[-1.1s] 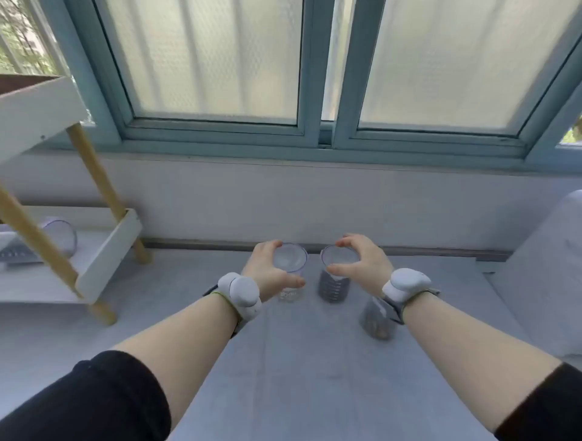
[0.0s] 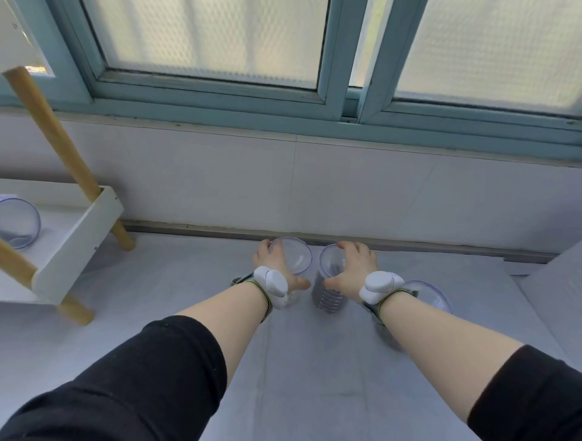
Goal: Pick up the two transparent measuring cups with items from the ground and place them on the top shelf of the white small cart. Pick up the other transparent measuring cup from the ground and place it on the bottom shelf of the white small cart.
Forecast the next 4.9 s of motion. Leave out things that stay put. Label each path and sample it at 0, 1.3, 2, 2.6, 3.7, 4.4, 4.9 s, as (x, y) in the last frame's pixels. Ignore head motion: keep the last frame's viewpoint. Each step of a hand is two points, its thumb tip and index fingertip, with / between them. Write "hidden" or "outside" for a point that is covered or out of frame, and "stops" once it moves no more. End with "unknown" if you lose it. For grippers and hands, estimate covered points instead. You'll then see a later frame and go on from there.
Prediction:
clear measuring cup with pale slices: (289, 270) outside outside outside outside stops
tall clear measuring cup with dark pieces: (331, 278) outside outside outside outside stops
left hand: (308, 278)/(278, 240) outside unknown
right hand: (327, 280)/(339, 242) outside unknown

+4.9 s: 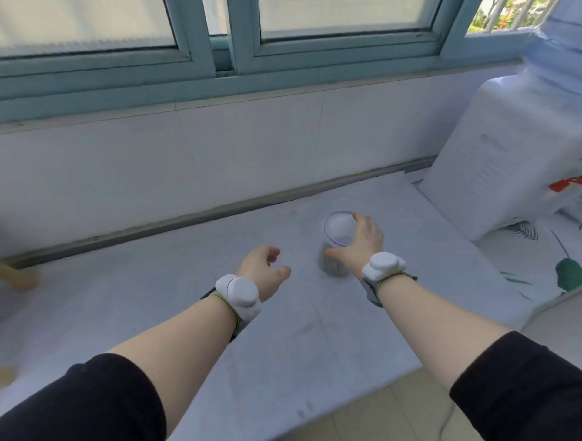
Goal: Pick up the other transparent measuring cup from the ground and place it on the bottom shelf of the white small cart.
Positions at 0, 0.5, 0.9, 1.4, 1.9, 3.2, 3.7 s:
clear measuring cup with brownish-green contents: (337, 244) (309, 249) (202, 271) outside outside outside outside
left hand: (288, 265)/(278, 248) (281, 273)/(259, 247) (220, 294)/(189, 255) (8, 391)/outside outside outside outside
right hand: (323, 250)/(354, 215) (298, 249)/(325, 215) (185, 265)/(217, 212) outside/(28, 274) outside outside outside

